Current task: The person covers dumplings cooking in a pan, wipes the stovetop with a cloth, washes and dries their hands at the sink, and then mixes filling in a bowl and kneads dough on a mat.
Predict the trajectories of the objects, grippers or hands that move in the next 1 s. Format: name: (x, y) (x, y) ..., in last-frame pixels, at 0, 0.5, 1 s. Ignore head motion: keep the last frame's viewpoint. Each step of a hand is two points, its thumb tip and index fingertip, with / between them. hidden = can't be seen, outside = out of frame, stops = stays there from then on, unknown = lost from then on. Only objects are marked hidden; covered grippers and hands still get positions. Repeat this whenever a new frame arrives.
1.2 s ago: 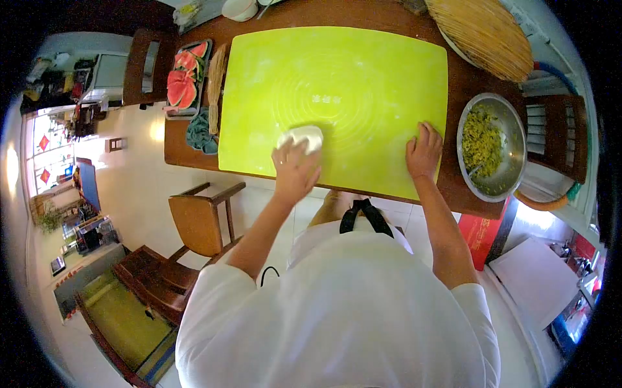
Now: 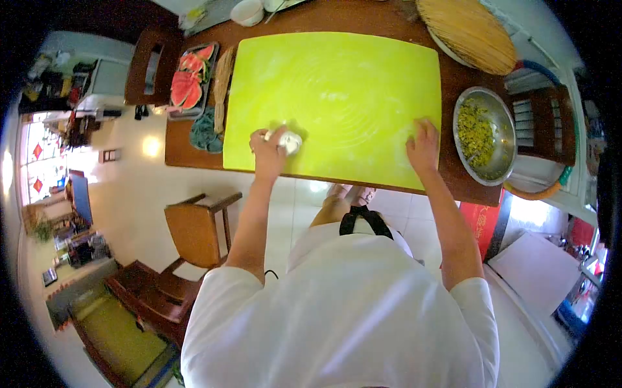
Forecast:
white lump of dough: (285, 143) (305, 122) (380, 134)
left hand: (281, 148)/(282, 129) (319, 122)/(312, 118) (378, 159)/(391, 151)
right hand: (413, 138)/(417, 122) (397, 167)/(405, 149) (404, 170)/(409, 155)

